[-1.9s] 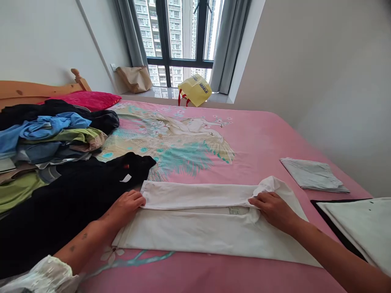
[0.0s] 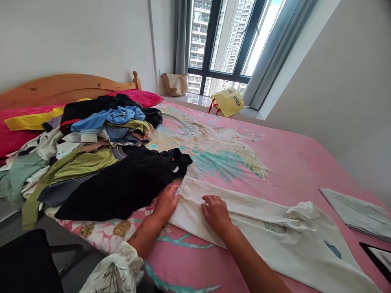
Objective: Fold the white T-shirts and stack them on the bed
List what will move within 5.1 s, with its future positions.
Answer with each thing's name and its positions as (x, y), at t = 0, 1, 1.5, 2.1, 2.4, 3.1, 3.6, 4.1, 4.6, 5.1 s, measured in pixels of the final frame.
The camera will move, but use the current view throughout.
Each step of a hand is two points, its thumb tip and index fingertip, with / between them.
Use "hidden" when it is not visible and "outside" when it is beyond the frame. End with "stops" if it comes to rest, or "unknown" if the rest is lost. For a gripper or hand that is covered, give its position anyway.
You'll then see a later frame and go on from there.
left hand: (178, 194)/(181, 188) (175, 229)/(183, 232) (183, 225)/(189, 222) (184, 198)/(187, 191) (187, 213)/(190, 199) (196, 196)/(196, 186) (193, 209)/(193, 195) (191, 237)/(193, 219) (213, 239)/(211, 213) (216, 233)/(214, 212)
right hand: (205, 204)/(202, 200) (186, 201)/(185, 196) (187, 196)/(187, 202) (210, 217)/(203, 210) (210, 221)/(205, 210) (196, 218)/(193, 206) (196, 218)/(193, 204) (277, 258)/(272, 237) (265, 250)/(261, 231) (246, 245)/(240, 225)

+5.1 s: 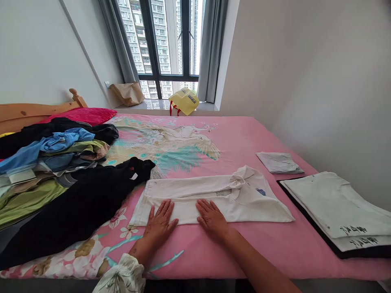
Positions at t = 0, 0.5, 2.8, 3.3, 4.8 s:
white T-shirt with a small print: (211, 197) (211, 197) (204, 197) (204, 198) (215, 190)
left hand: (176, 219)/(174, 203) (173, 223)/(170, 206) (176, 188)/(168, 178) (177, 189)/(172, 179) (236, 187)/(232, 184)
right hand: (198, 217)/(196, 205) (210, 208)/(211, 196) (219, 183)/(223, 179) (199, 183)/(208, 175) (254, 186)/(249, 179)

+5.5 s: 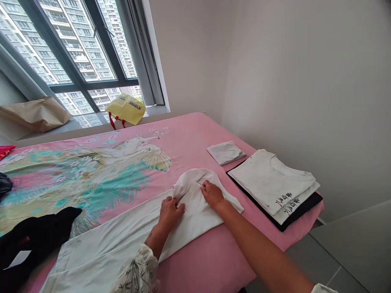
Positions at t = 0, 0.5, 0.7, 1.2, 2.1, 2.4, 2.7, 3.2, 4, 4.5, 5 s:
white T-shirt with a small print: (153, 230) (154, 226) (155, 224) (151, 228) (147, 237) (146, 237) (145, 239) (146, 237) (149, 235) (151, 231) (151, 230)
left hand: (182, 204)/(180, 209) (179, 191)/(184, 188) (176, 190)/(183, 186) (176, 214)/(176, 201) (182, 213)/(183, 205) (185, 213)/(183, 204) (184, 213)/(183, 206) (180, 206)/(182, 205) (196, 201)/(198, 196) (195, 211)/(202, 201) (187, 213)/(188, 198)
right hand: (203, 185)/(203, 185) (196, 213)/(192, 197) (187, 209)/(188, 193) (180, 211)/(189, 190) (208, 202)/(209, 193) (210, 194)/(208, 193) (209, 193)/(205, 188) (206, 189)/(200, 182) (206, 197)/(202, 191) (203, 195)/(199, 183) (207, 175)/(211, 182)

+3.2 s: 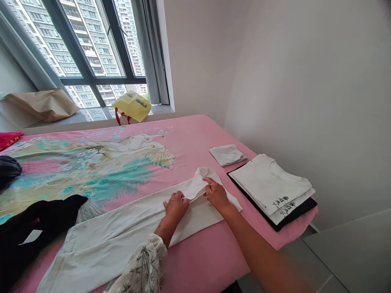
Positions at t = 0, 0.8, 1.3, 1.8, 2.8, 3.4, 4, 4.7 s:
white T-shirt with a small print: (152, 225) (155, 222) (155, 220) (156, 219) (157, 217) (158, 218) (158, 219) (153, 222)
left hand: (183, 200)/(184, 199) (198, 197)/(200, 192) (197, 206)/(203, 197) (188, 207)/(190, 194) unknown
right hand: (208, 185)/(203, 179) (208, 193)/(204, 187) (204, 192)/(201, 181) (209, 174)/(212, 181) (214, 172)/(214, 168) (210, 172)/(206, 170) (208, 168)/(212, 173) (197, 184)/(206, 175)

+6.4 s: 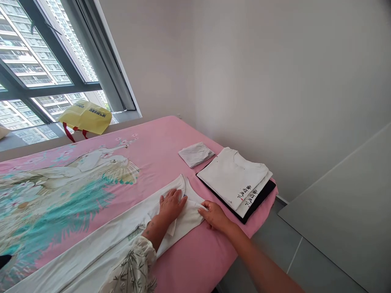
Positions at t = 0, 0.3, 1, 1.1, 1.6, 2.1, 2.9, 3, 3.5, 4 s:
white T-shirt with a small print: (119, 247) (125, 241) (123, 242) (124, 241) (115, 258) (113, 264) (108, 268) (109, 268) (108, 266) (117, 263)
left hand: (185, 197)/(182, 192) (187, 184)/(185, 178) (179, 183)/(180, 178) (169, 193)/(172, 186) (149, 231)/(148, 222) (142, 230)/(147, 226) (138, 236)/(147, 231) (136, 239)/(147, 233) (149, 226)/(153, 216) (127, 245)/(125, 228)
right hand: (200, 210)/(199, 211) (203, 211)/(200, 208) (205, 210)/(203, 210) (208, 207)/(206, 203) (182, 222)/(172, 219) (178, 220)/(172, 223) (173, 234)/(170, 234) (174, 233)/(176, 237) (181, 209)/(177, 204) (168, 214)/(174, 196)

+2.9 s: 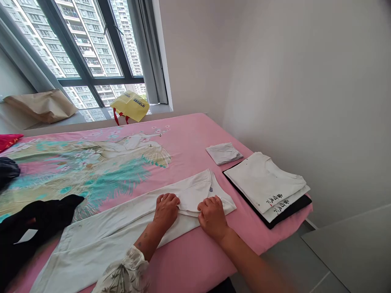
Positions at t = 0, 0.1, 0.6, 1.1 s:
left hand: (173, 207)/(180, 205) (172, 208)/(180, 207) (182, 202)/(185, 195) (163, 212)/(160, 199)
right hand: (202, 214)/(200, 213) (204, 213)/(205, 217) (209, 196)/(205, 191) (195, 198)/(201, 184)

